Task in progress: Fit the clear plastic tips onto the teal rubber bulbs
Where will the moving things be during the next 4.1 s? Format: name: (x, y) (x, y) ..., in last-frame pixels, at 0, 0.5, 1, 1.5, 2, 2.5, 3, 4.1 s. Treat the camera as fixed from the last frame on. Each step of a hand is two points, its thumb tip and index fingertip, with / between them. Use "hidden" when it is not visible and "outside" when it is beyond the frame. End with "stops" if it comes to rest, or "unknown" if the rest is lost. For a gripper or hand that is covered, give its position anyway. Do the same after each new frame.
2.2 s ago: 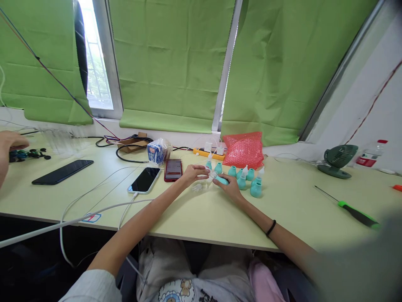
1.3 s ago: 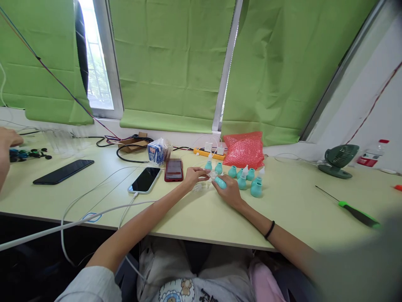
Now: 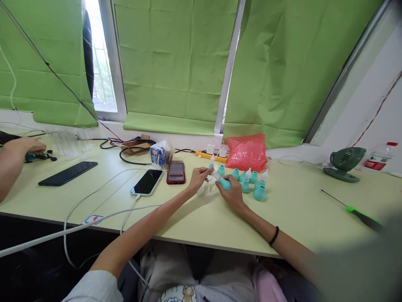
teal rubber bulb: (225, 184) (225, 184) (224, 189) (222, 190) (227, 182) (235, 174) (234, 183) (235, 180)
clear plastic tip: (216, 176) (215, 176) (218, 176) (217, 175) (224, 167) (235, 165) (236, 173) (238, 171)
left hand: (214, 169)/(215, 173) (214, 170)/(216, 176) (217, 171)/(221, 174) (220, 177)/(219, 178) (216, 172)/(216, 171) (205, 195)/(209, 189) (209, 180)/(212, 177) (209, 183)/(209, 181)
right hand: (218, 182)/(220, 179) (217, 182)/(219, 183) (220, 179)/(216, 182) (216, 182)/(216, 182) (224, 175)/(226, 172) (231, 173)/(235, 160) (233, 173)/(234, 162) (219, 188)/(213, 188)

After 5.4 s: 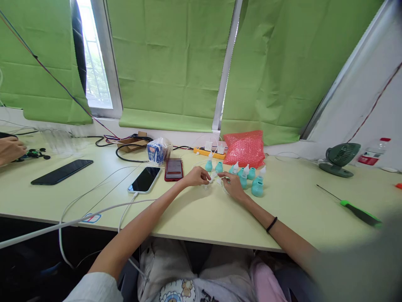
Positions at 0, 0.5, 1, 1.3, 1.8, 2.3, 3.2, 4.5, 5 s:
clear plastic tip base: (222, 179) (226, 187) (218, 184) (217, 185) (217, 183) (217, 185) (219, 183) (217, 180) (216, 180)
left hand: (209, 183)/(209, 181) (210, 183)/(211, 181) (213, 184)/(213, 182) (213, 187)/(214, 184) (214, 184)/(216, 181) (214, 184)/(217, 182) (216, 181)/(217, 178) (218, 184)/(220, 177) (216, 183)/(220, 177)
right hand: (225, 179)/(217, 176) (228, 192)/(222, 185) (215, 189)/(213, 182) (215, 189)/(212, 183) (216, 188)/(213, 180) (216, 188)/(212, 180) (217, 185)/(213, 180) (218, 177)/(215, 182) (218, 184)/(215, 177)

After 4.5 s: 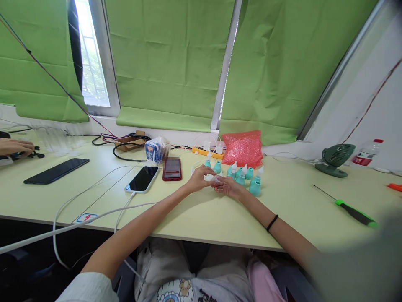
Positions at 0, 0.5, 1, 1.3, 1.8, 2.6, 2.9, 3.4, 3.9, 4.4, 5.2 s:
teal rubber bulb: (255, 188) (255, 188) (255, 188) (255, 188) (255, 188) (255, 188) (255, 188) (254, 188) (253, 186) (226, 186) (225, 188)
left hand: (216, 183)/(218, 177) (214, 182)/(219, 177) (215, 180)/(215, 183) (216, 181)/(215, 183) (215, 178)/(217, 179) (217, 179)/(218, 180) (216, 179)/(217, 178) (218, 183)/(216, 178) (217, 181)/(217, 178) (216, 180)/(215, 183) (220, 187)/(221, 187)
right hand: (217, 177)/(214, 182) (216, 183)/(213, 177) (213, 186)/(212, 173) (213, 187)/(211, 173) (214, 185)/(212, 172) (213, 184)/(213, 172) (216, 185)/(215, 169) (252, 185)/(264, 191) (248, 188)/(255, 187) (221, 188)/(222, 183) (219, 192)/(221, 192)

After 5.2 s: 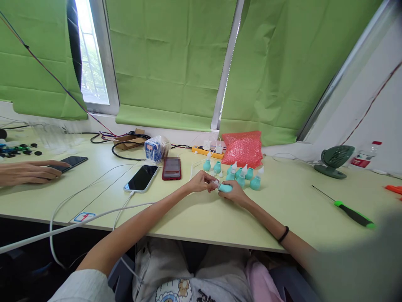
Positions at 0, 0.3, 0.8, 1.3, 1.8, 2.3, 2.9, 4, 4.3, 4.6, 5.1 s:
teal rubber bulb: (225, 188) (227, 191) (229, 188) (228, 190) (228, 186) (228, 188) (229, 192) (262, 175) (285, 166) (278, 171) (268, 180)
clear plastic tip base: (217, 185) (218, 186) (223, 180) (222, 180) (219, 182) (219, 184) (219, 187) (256, 166) (292, 158) (289, 167) (273, 174)
clear plastic nozzle tip: hidden hidden hidden hidden (213, 180) (214, 182) (214, 185) (251, 159) (273, 163) (293, 166) (276, 170)
left hand: (220, 187)/(220, 187) (221, 190)/(222, 188) (204, 164)/(207, 155) (208, 185)/(216, 181) (212, 183)/(212, 178) (213, 187)/(213, 183) (213, 190)/(215, 185) (212, 173)/(212, 173) (211, 188)/(214, 177) (209, 187)/(214, 181) (210, 186)/(212, 177)
right hand: (219, 192)/(220, 192) (219, 197)/(220, 195) (223, 180)/(221, 183) (221, 183)/(218, 186) (219, 188)/(220, 184) (219, 190)/(220, 191) (221, 191)/(222, 196) (258, 169)/(252, 169) (298, 158)/(289, 156) (283, 165)/(294, 161) (267, 175)/(275, 171)

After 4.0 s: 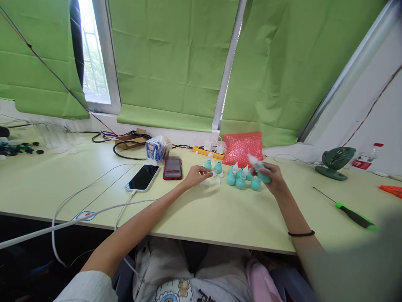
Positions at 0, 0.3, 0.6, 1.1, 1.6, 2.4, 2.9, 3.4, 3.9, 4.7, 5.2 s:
teal rubber bulb: (264, 175) (286, 167) (279, 172) (269, 181) stops
clear plastic tip base: (257, 166) (294, 159) (290, 168) (273, 175) stops
clear plastic nozzle tip: (252, 159) (274, 163) (294, 167) (277, 171) (274, 170) stops
left hand: (213, 173)/(213, 173) (212, 188)/(215, 177) (210, 187)/(215, 181) (210, 186)/(213, 177) (210, 184)/(211, 180) (200, 170)/(199, 166) (207, 180)/(206, 177) (207, 179)/(206, 175) (206, 179)/(206, 175) (206, 175)/(206, 172) (206, 173)/(206, 173)
right hand: (259, 169)/(254, 169) (299, 159)/(290, 157) (284, 165)/(295, 161) (268, 176)/(276, 172) (267, 171)/(283, 168) (210, 179)/(206, 177) (214, 177)/(209, 175) (208, 180)/(205, 178) (206, 178)/(200, 176) (211, 177)/(207, 173) (208, 181)/(211, 175)

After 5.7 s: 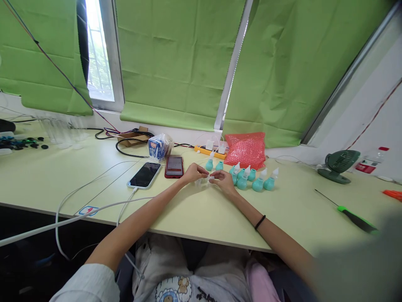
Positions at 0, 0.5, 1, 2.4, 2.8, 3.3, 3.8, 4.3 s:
left hand: (209, 173)/(208, 174) (207, 177)/(211, 175) (207, 176)/(212, 172) (211, 177)/(213, 172) (211, 175)/(212, 175) (210, 176)/(211, 176) (205, 164)/(207, 166) (208, 171)/(208, 167)

